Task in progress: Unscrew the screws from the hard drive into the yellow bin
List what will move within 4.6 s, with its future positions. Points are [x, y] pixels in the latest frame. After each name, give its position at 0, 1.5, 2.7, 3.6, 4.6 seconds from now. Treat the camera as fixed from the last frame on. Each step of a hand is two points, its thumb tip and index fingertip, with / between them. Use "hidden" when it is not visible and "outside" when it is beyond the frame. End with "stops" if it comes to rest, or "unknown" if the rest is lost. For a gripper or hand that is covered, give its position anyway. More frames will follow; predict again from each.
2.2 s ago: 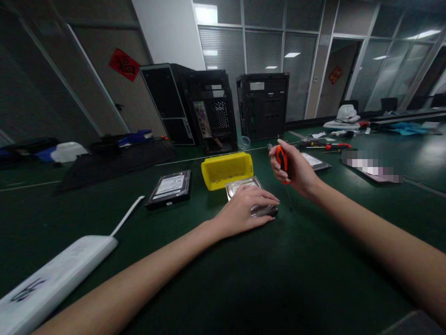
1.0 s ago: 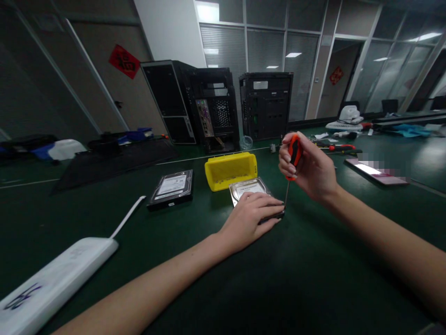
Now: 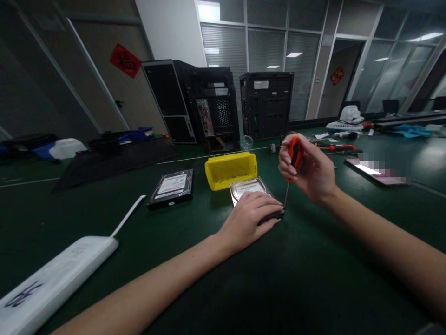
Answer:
right hand: [301, 138]/[290, 147] [303, 136]/[291, 147] [287, 146]/[287, 148] [300, 134]/[282, 144] [291, 141]/[282, 147]

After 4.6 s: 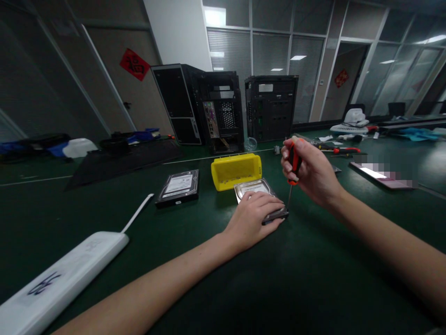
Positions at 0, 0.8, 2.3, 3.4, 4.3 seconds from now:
right hand: [298, 142]/[288, 148] [305, 136]/[290, 147] [294, 146]/[294, 146] [300, 142]/[289, 146] [306, 145]/[294, 155]

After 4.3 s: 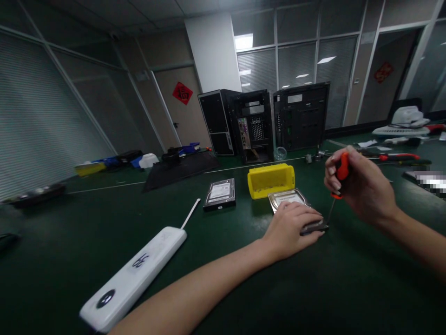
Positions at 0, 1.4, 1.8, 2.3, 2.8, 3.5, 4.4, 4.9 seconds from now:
orange and black screwdriver: [338, 187] [338, 183] [338, 182] [358, 187] [344, 200] [342, 200] [342, 200] [341, 204]
left hand: [322, 234]/[327, 223] [321, 233]/[327, 221] [301, 195]/[303, 192] [276, 184]/[280, 182] [274, 181]/[274, 181] [277, 180]/[276, 180] [279, 180]/[278, 183] [280, 213]/[281, 214]
right hand: [350, 153]/[336, 163] [352, 149]/[336, 157] [347, 153]/[331, 159] [352, 165]/[346, 160] [329, 173]/[320, 177] [326, 172]/[319, 177] [324, 173]/[318, 179] [322, 175]/[316, 183]

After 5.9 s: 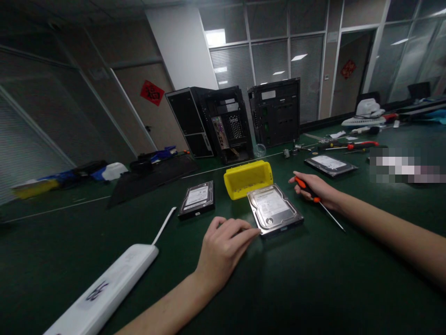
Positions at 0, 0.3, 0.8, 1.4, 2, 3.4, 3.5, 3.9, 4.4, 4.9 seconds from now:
orange and black screwdriver: [316, 199] [316, 200] [316, 200] [316, 200] [316, 200] [259, 195] [259, 196] [258, 197] [261, 192] [263, 194]
left hand: [252, 237]/[260, 232] [255, 238]/[263, 233] [255, 240]/[263, 232] [256, 240]/[265, 234] [256, 241]/[266, 235] [273, 239]/[267, 233] [272, 238]/[267, 234] [270, 235]/[267, 234] [267, 230]/[266, 234] [269, 234]/[267, 231]
right hand: [295, 173]/[290, 182] [295, 173]/[289, 181] [294, 174]/[289, 182] [294, 174]/[289, 181] [294, 174]/[289, 181] [257, 173]/[254, 165] [256, 175]/[253, 167] [257, 175]/[254, 168] [261, 170]/[260, 163] [263, 170]/[260, 165]

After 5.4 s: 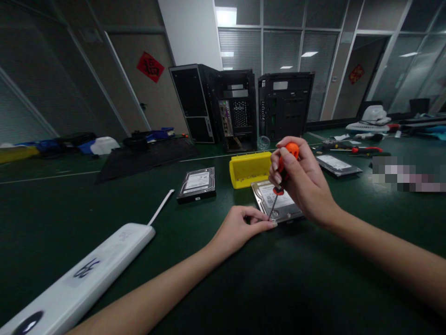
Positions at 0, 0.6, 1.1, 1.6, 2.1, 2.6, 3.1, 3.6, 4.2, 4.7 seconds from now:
orange and black screwdriver: [281, 181] [279, 182] [274, 183] [276, 185] [276, 185] [274, 184] [271, 184] [269, 185] [267, 189] [271, 185]
right hand: [286, 156]/[280, 150] [282, 156]/[275, 149] [273, 158]/[268, 150] [274, 160]/[268, 152] [277, 158]/[271, 149] [276, 160]/[270, 150] [269, 160]/[263, 150] [265, 163]/[260, 153] [267, 166]/[259, 153] [273, 160]/[264, 149]

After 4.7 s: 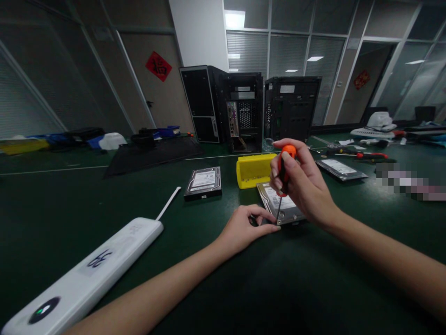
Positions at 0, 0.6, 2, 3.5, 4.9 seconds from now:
right hand: [287, 159]/[277, 149] [288, 158]/[280, 147] [278, 168]/[273, 147] [276, 170]/[276, 148] [278, 172]/[277, 150]

